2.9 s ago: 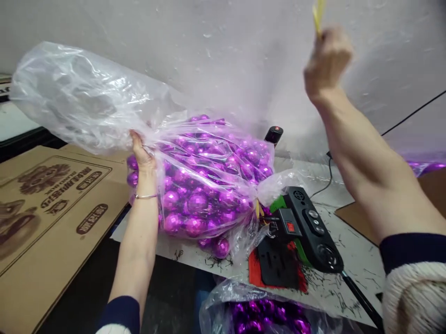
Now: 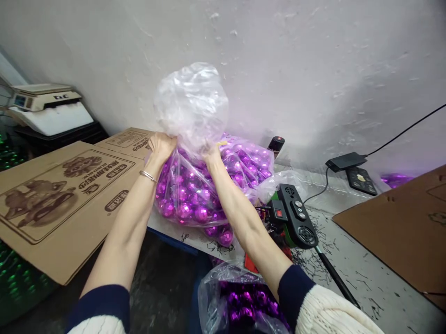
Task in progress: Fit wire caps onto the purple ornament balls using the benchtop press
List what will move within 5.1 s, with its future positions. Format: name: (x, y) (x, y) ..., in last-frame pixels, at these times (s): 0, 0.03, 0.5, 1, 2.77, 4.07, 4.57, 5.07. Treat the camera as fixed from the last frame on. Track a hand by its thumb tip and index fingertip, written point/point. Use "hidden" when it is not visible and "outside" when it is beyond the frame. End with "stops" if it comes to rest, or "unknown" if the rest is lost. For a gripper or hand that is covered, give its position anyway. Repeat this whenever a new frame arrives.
large clear bag of purple balls: (206, 186) (206, 186) (206, 177) (205, 179) (207, 183) (210, 185) (211, 184) (203, 191)
yellow tie strip: hidden hidden (166, 161) (164, 159) (180, 162) (160, 153) (175, 163) (172, 163)

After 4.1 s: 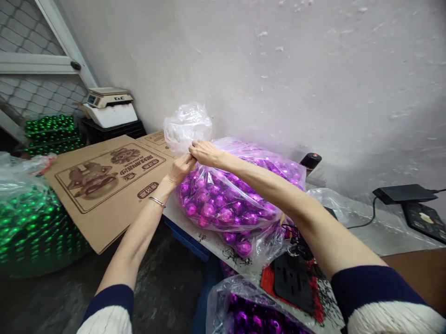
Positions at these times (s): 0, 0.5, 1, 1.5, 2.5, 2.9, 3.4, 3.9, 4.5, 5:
large clear bag of purple balls: (233, 190) (234, 190) (225, 194) (230, 178) stops
yellow tie strip: (193, 153) (203, 164) (201, 163) (207, 147) stops
purple ornament ball: hidden hidden hidden hidden hidden hidden (252, 222) (276, 284) outside hidden
left hand: (194, 160)/(196, 161) (188, 168)/(188, 171) (184, 174)/(178, 169) (262, 237)/(265, 223) (244, 236)/(254, 227) (244, 244)/(243, 245) (258, 226)/(250, 215) (280, 296)/(268, 270) outside/(312, 323) (243, 231)/(244, 223)

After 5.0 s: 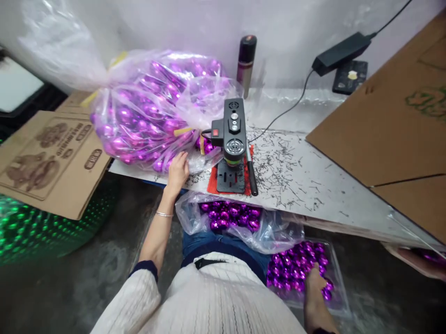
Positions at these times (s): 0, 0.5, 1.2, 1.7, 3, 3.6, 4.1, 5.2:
purple ornament ball: (208, 146) (213, 146) (208, 171) (227, 172) (232, 173) (234, 174) (233, 173) hidden
benchtop press lever with black grip: (252, 178) (252, 178) (252, 178) (252, 178) (253, 184) (249, 191) (245, 190) (251, 190)
left hand: (188, 160)/(190, 153) (214, 154)/(216, 145) (200, 167)/(203, 161) (233, 178)/(225, 166) (241, 179)/(231, 164) (241, 180)/(232, 166) (241, 180)/(232, 166) (199, 143)/(201, 135)

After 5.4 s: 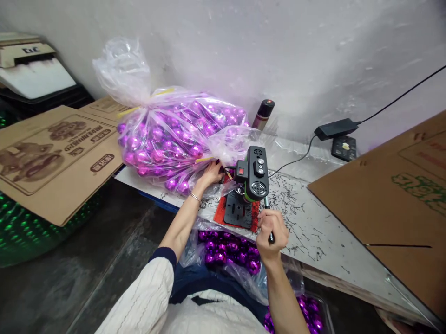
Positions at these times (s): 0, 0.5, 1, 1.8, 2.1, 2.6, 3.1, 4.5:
purple ornament ball: (222, 170) (214, 179) (232, 200) (241, 205) (241, 206) (241, 206) (241, 205) hidden
benchtop press lever with black grip: (270, 230) (268, 228) (270, 230) (269, 230) (266, 231) (264, 230) (279, 226) (270, 231)
left hand: (222, 173)/(224, 164) (215, 174)/(214, 173) (238, 206)/(230, 194) (246, 213)/(238, 196) (246, 214)/(238, 197) (246, 214)/(239, 196) (245, 214)/(237, 196) (220, 232)/(220, 230)
right hand: (266, 218)/(258, 230) (265, 217)/(258, 229) (264, 217)/(257, 227) (264, 221)/(255, 227) (261, 224)/(253, 228) (260, 226)/(253, 228) (271, 212)/(261, 224) (262, 217)/(255, 221)

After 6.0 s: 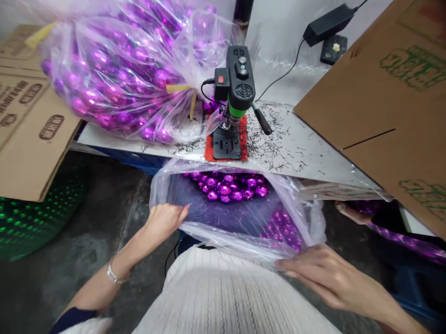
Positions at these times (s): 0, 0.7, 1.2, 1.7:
left hand: (186, 206)/(178, 218) (185, 241)/(180, 239) (178, 218)/(177, 224) (176, 215)/(175, 222)
right hand: (291, 271)/(271, 266) (259, 264)/(258, 265) (283, 260)/(274, 259) (288, 250)/(274, 248)

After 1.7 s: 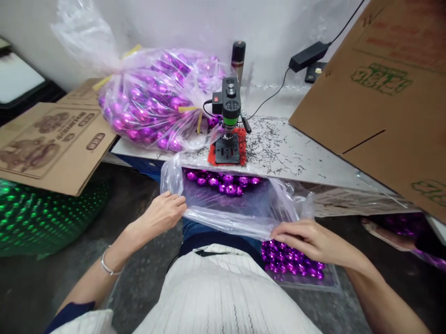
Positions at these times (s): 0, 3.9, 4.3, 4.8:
open clear bag with a few purple balls: (229, 195) (234, 213) (234, 208) (225, 198)
left hand: (180, 208)/(178, 215) (201, 202)/(204, 204) (200, 191)/(198, 182) (201, 193)/(203, 189)
right hand: (276, 237)/(267, 240) (226, 208)/(225, 201) (211, 210)/(209, 199) (175, 227)/(165, 220)

